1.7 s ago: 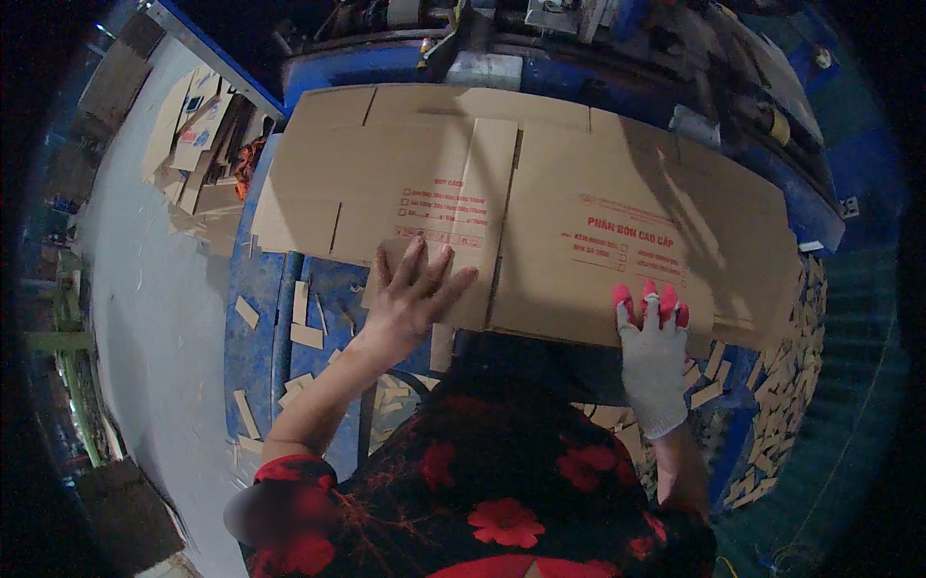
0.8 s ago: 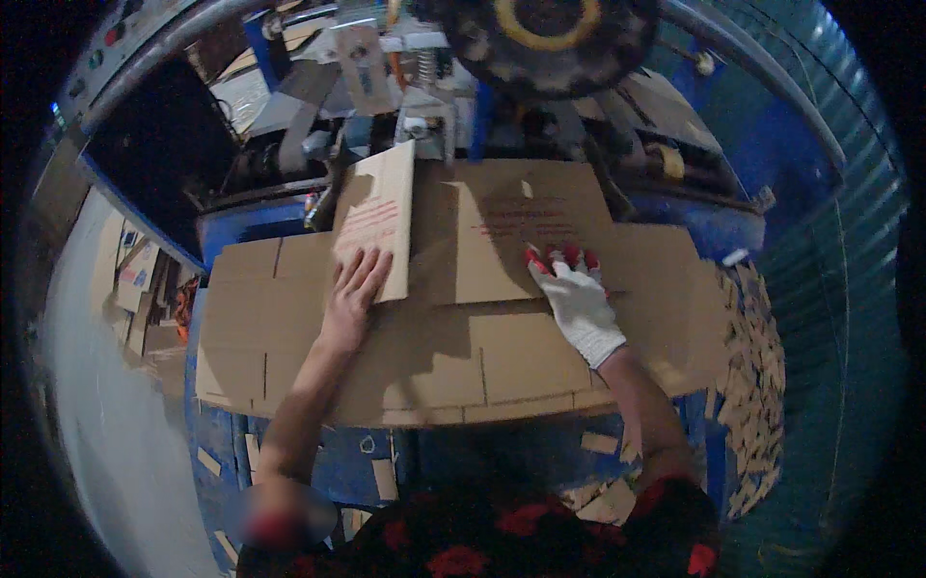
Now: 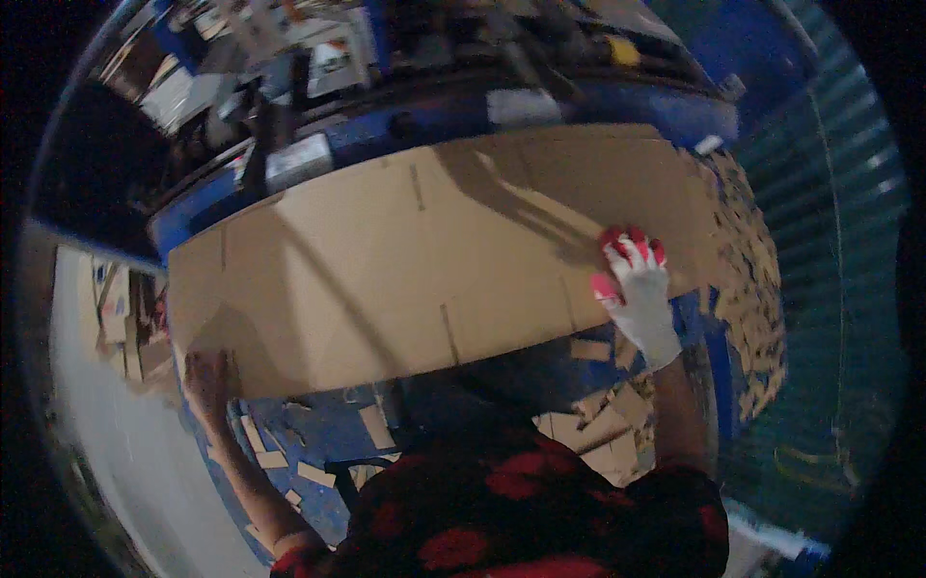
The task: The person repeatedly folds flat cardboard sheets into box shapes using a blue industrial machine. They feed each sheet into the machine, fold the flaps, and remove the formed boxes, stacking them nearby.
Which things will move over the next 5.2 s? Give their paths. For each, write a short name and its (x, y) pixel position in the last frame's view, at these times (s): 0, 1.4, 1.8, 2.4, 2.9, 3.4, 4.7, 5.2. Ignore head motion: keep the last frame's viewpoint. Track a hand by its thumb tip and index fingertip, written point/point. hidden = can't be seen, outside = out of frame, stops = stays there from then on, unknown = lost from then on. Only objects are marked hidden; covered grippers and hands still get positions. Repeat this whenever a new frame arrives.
brown cardboard box blank with red print: (427, 260) (405, 165) (381, 84) hidden hidden hidden hidden hidden
cardboard box blank printed on both sides: hidden (416, 266) (416, 266) (400, 260) (413, 273) (444, 272) (427, 257) (448, 227)
left hand: (223, 357)/(199, 349) (307, 252)/(287, 208) (301, 129)/(290, 105) (232, 364)/(200, 364) (216, 373)/(176, 376) (203, 398)/(202, 377) (151, 243)/(153, 246) (90, 230)/(102, 222)
right hand: (597, 286)/(610, 244) (535, 205)/(493, 179) (504, 94)/(477, 67) (649, 276)/(662, 237) (696, 317)/(700, 298) (716, 307)/(739, 287) (666, 137)/(685, 148) (722, 89)/(741, 100)

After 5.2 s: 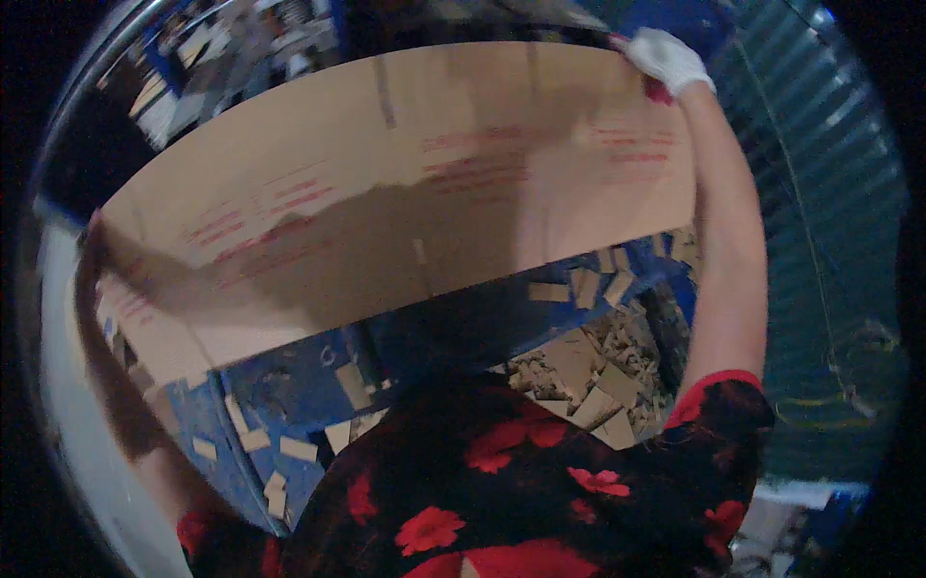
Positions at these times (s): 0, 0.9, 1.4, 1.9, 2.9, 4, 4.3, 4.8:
cardboard box blank printed on both sides: (405, 195) (406, 163) (415, 228) (380, 233) (376, 204) (337, 52) hidden hidden
brown cardboard box blank with red print: hidden hidden hidden hidden (211, 271) (211, 271) (327, 241) (388, 239)
left hand: (91, 214)/(100, 213) (94, 364)/(95, 333) (181, 386)/(186, 372) (187, 380)/(182, 372) (291, 309)/(294, 268) (257, 202)/(239, 192) (232, 325)/(194, 322) (205, 373)/(189, 392)
right hand: (614, 39)/(640, 47) (683, 153)/(693, 143) (615, 251)/(624, 235) (633, 240)/(650, 219) (494, 249)/(460, 232) (494, 118)/(493, 94) (589, 226)/(588, 194) (643, 252)/(659, 239)

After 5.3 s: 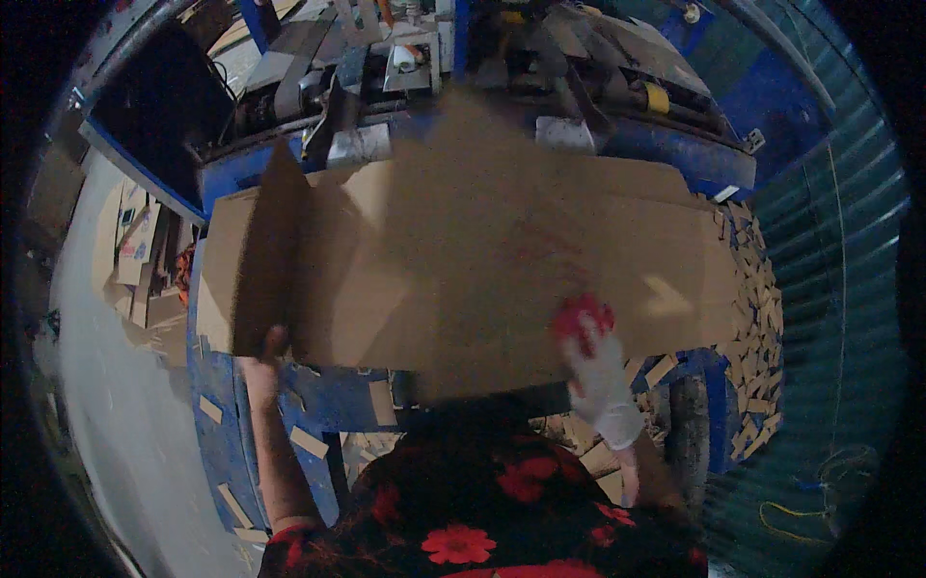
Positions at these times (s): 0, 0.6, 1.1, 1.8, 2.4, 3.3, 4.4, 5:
brown cardboard box blank with red print: (441, 267) (458, 142) (433, 56) hidden hidden hidden hidden hidden
brown cardboard box blank: hidden (436, 253) (436, 253) (467, 294) (502, 275) (434, 298) (490, 83) hidden
brown cardboard box blank with red print: hidden hidden hidden hidden hidden hidden (449, 288) (478, 289)
left hand: (276, 330)/(252, 303) (352, 201)/(351, 161) (362, 157)/(361, 140) (246, 359)/(218, 355) (245, 332)/(207, 328) (239, 339)/(247, 325) (378, 125)/(374, 100) (231, 337)/(212, 330)
right hand: (581, 368)/(572, 331) (565, 200)/(532, 175) (568, 128)/(573, 109) (704, 355)/(719, 357) (732, 331)/(752, 331) (709, 316)/(719, 298) (566, 123)/(561, 105) (705, 343)/(737, 339)

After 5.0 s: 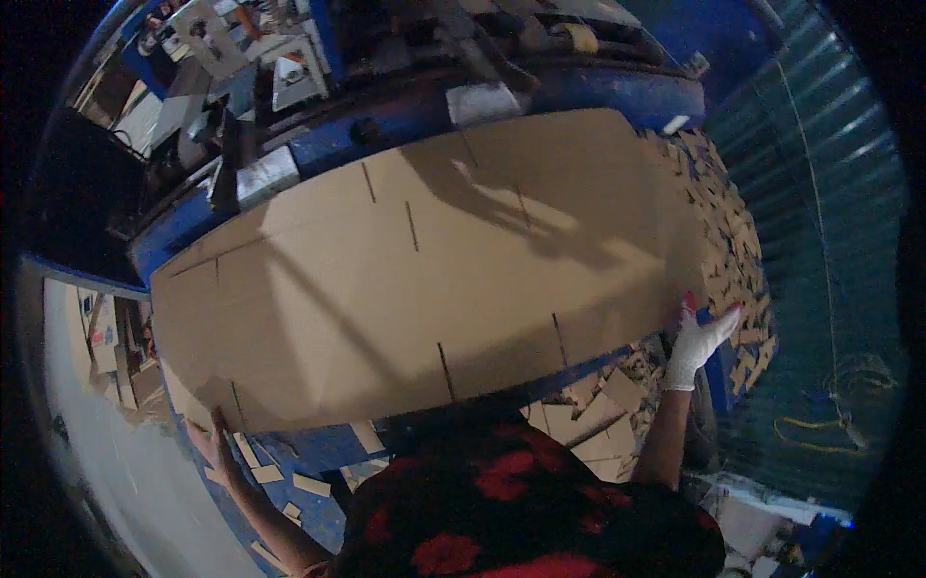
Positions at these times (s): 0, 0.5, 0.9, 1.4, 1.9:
brown cardboard box blank with red print: (427, 289) (428, 273) (401, 249) (379, 179) (367, 123)
left hand: (209, 404)/(190, 401) (213, 406)/(175, 402) (280, 354)/(265, 317) (274, 267)/(259, 224) (274, 175)/(265, 141)
right hand: (682, 294)/(716, 283) (633, 317)/(646, 290) (524, 316)/(492, 298) (486, 233)/(458, 219) (478, 133)/(448, 117)

